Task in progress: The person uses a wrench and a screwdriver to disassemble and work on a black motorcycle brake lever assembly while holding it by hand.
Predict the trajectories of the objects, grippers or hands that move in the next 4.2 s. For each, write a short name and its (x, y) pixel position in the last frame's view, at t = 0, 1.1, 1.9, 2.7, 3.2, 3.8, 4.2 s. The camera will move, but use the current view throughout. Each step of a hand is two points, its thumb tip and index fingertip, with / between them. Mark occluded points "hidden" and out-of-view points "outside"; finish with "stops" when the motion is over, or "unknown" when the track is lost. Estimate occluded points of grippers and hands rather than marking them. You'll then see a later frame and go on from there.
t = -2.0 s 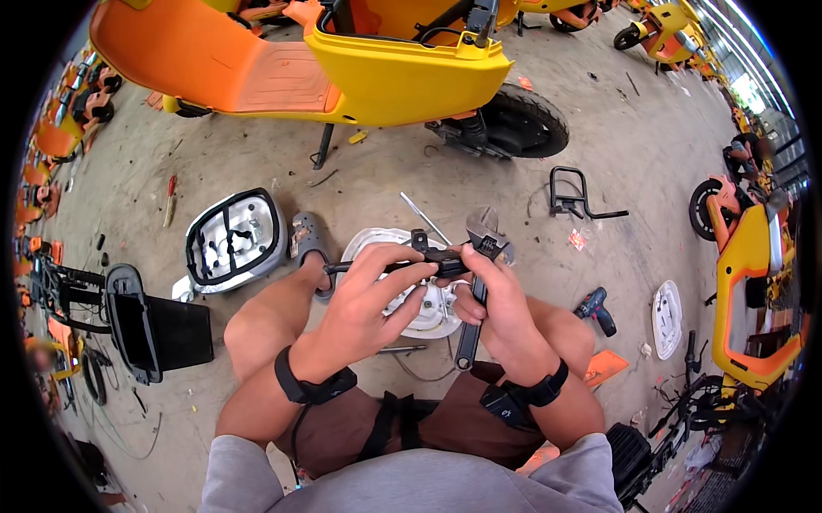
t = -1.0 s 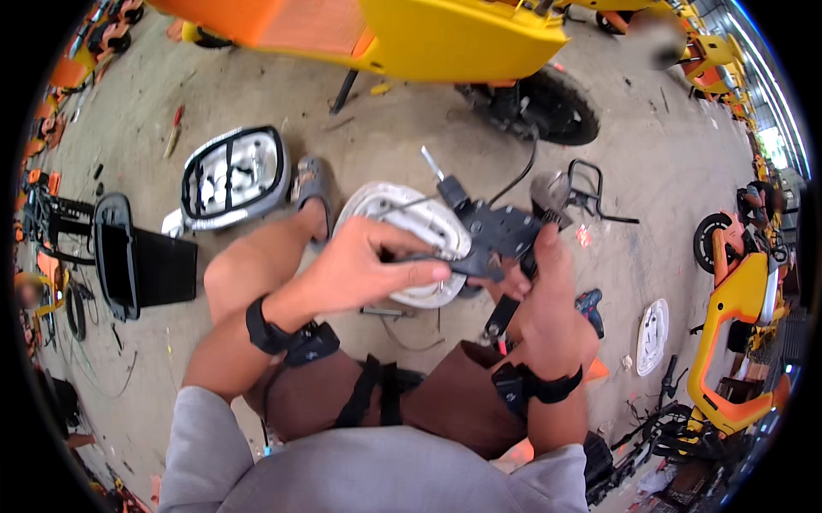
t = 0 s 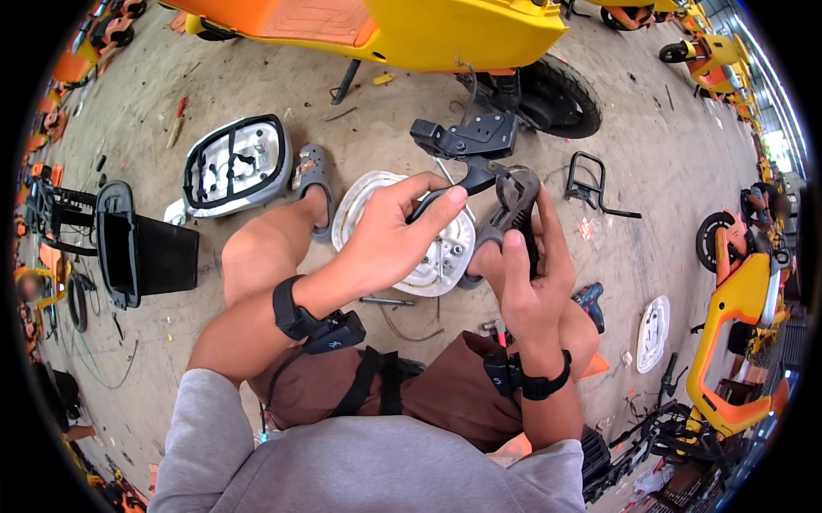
black brake lever assembly with cable: (475, 141) (423, 166) (431, 169) (426, 159) (412, 158) (434, 158) (418, 137)
adjustable wrench with black handle: (521, 224) (469, 214) (485, 222) (457, 224) (446, 225) (459, 211) (506, 211)
left hand: (462, 197)/(458, 204) (401, 214)/(397, 200) (413, 218)/(403, 208) (396, 205)/(393, 188) (381, 204)/(375, 193) (407, 209)/(410, 196) (402, 164)/(427, 183)
right hand: (504, 235)/(535, 188) (458, 227)/(470, 181) (473, 228)/(486, 198) (454, 243)/(466, 199) (447, 242)/(453, 203) (474, 238)/(465, 206) (497, 230)/(493, 209)

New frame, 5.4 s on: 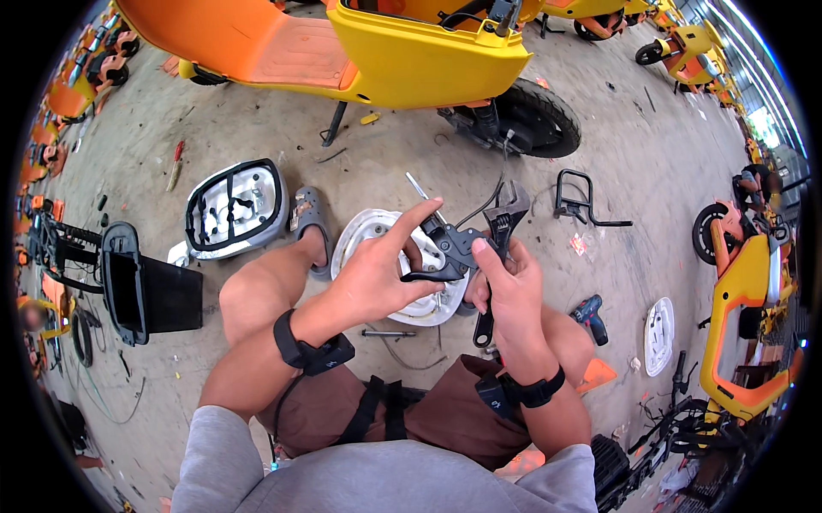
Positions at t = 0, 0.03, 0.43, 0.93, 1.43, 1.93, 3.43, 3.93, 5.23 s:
black brake lever assembly with cable: (456, 249) (455, 247) (444, 243) (438, 267) (429, 229) (384, 192) (372, 190) (371, 191) (371, 206)
adjustable wrench with black handle: (497, 250) (496, 249) (484, 248) (482, 245) (504, 242) (487, 231) (436, 265) (436, 262) (432, 259)
left hand: (435, 290)/(434, 199) (435, 290)/(432, 197) (432, 285)/(412, 190) (393, 215)/(436, 269) (394, 221)/(427, 249) (364, 190)/(402, 207) (354, 194)/(385, 213) (354, 200)/(385, 219) (362, 207)/(371, 243)
right hand: (477, 240)/(480, 242) (476, 241)/(478, 243) (461, 242)/(468, 245) (464, 247)/(460, 236) (493, 237)/(487, 220) (484, 235)/(483, 212) (454, 295)/(441, 272) (448, 296)/(442, 271) (448, 290)/(446, 262)

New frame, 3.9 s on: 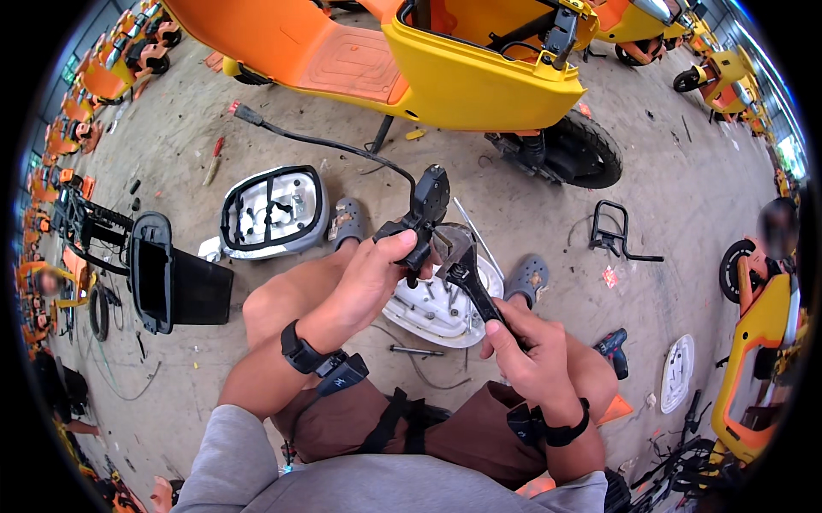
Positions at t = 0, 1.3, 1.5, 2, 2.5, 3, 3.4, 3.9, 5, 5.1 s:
black brake lever assembly with cable: (423, 218) (420, 232) (420, 232) (424, 227) (425, 226) (450, 236) (454, 241) (456, 246) (447, 266) (462, 245)
adjustable wrench with black handle: (479, 294) (475, 290) (475, 289) (469, 296) (514, 293) (499, 292) (495, 295) (493, 297) (495, 306) (495, 306)
left hand: (406, 227)/(433, 247) (412, 233)/(415, 268) (409, 233)/(415, 268) (406, 229)/(420, 261) (404, 226)/(428, 260) (437, 242)/(450, 267) (441, 252)/(460, 260) (447, 260)/(464, 250) (458, 287)/(453, 239) (456, 287)/(453, 241)
right hand: (488, 328)/(483, 302) (487, 321)/(488, 294) (489, 320)/(489, 293) (484, 324)/(480, 306) (517, 295)/(500, 277) (493, 298)/(481, 283) (484, 304)/(475, 283) (485, 305)/(472, 287) (481, 306)/(483, 275) (481, 307)/(484, 275)

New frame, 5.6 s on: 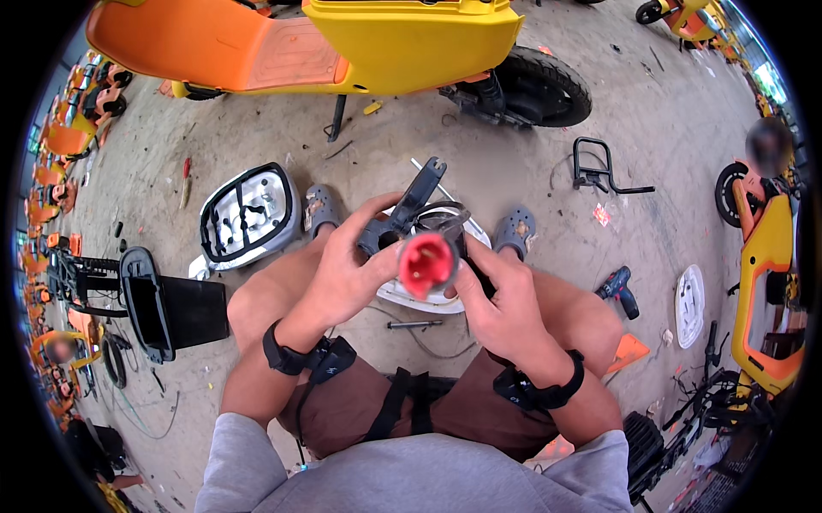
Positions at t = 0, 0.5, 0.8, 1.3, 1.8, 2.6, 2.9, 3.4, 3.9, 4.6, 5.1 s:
black brake lever assembly with cable: (402, 215) (406, 218) (418, 198) (405, 218) (402, 216) (398, 212) (399, 214) (396, 217) (403, 217) stops
adjustable wrench with black handle: (473, 265) (486, 283) (466, 261) (464, 262) (458, 254) (475, 262) (474, 264) (451, 269) (452, 265) (450, 261) (455, 258)
left hand: (412, 253)/(402, 202) (419, 251)/(411, 205) (420, 257)/(407, 205) (415, 251)/(405, 202) (400, 229)/(408, 217) (391, 227)/(400, 212) (396, 245)/(396, 199) (406, 256)/(395, 197) (411, 255)/(397, 193) (391, 234)/(388, 200) (395, 237)/(389, 203)
right hand: (451, 268)/(450, 235) (452, 271)/(453, 234) (447, 267)/(447, 235) (444, 265)/(443, 232) (446, 265)/(452, 230) (480, 272)/(473, 233) (471, 257)/(455, 264) (455, 259)/(434, 270) (451, 260)/(430, 263) (449, 257)/(431, 278) (444, 262)/(435, 253)

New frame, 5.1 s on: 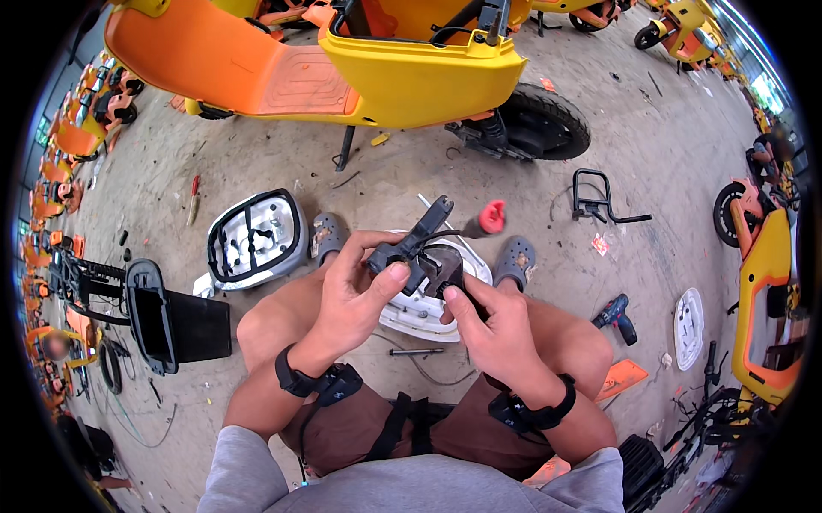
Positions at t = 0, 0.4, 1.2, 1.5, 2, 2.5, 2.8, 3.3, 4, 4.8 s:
black brake lever assembly with cable: (408, 246) (407, 247) (414, 251) (411, 254) (385, 218) (376, 219) (361, 218) (372, 212) (370, 224) (370, 221)
adjustable wrench with black handle: (459, 290) (456, 288) (464, 283) (469, 289) (506, 287) (481, 277) (449, 281) (446, 286) stops
left hand: (404, 270)/(399, 238) (405, 270)/(399, 240) (401, 274)/(400, 246) (400, 280)/(400, 249) (363, 231)/(374, 217) (365, 236)/(363, 213) (356, 240)/(349, 210) (360, 250)/(350, 214) (363, 258)/(355, 219) (356, 256)/(357, 217)
right hand: (448, 293)/(440, 284) (444, 293)/(446, 276) (461, 294)/(467, 260) (465, 295)/(466, 258) (492, 292)/(493, 256) (480, 282)/(457, 281) (464, 306)/(436, 307) (462, 311)/(438, 313) (469, 310)/(440, 331) (465, 313)/(442, 331)

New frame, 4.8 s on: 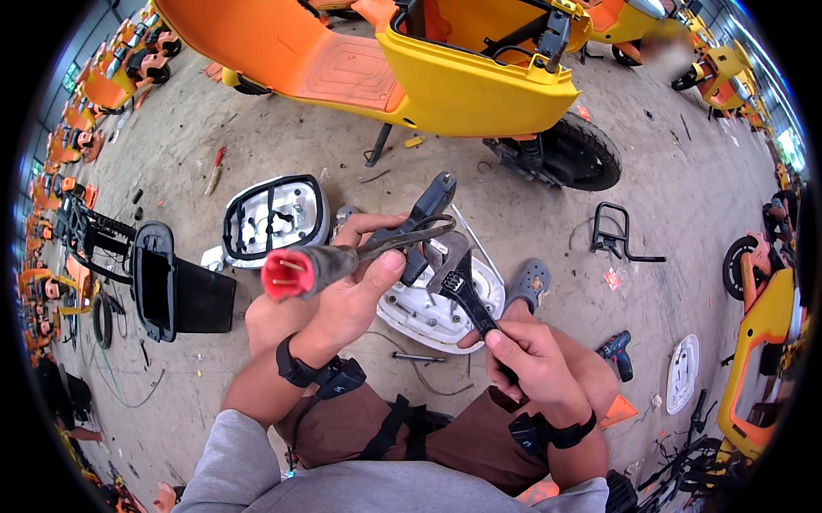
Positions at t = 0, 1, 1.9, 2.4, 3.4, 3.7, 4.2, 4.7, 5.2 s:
black brake lever assembly with cable: (415, 226) (413, 231) (425, 234) (422, 232) (419, 245) (415, 239) (415, 241) (409, 236) (410, 225)
adjustable wrench with black handle: (473, 305) (472, 308) (465, 297) (472, 293) (487, 302) (476, 299) (474, 291) (465, 298) (459, 277)
left hand: (398, 259)/(400, 219) (403, 264)/(402, 222) (411, 238)/(412, 235) (397, 247)/(401, 232) (401, 247)/(410, 240) (402, 241)/(400, 236) (410, 254)/(407, 232) (409, 262)/(401, 220) (387, 228)/(396, 221)
right hand: (491, 330)/(463, 343) (489, 332)/(459, 352) (476, 331)/(480, 324) (498, 322)/(497, 299) (501, 330)/(511, 301) (494, 326)/(497, 293) (503, 325)/(496, 297) (484, 338)/(476, 308) (487, 323)/(488, 293)

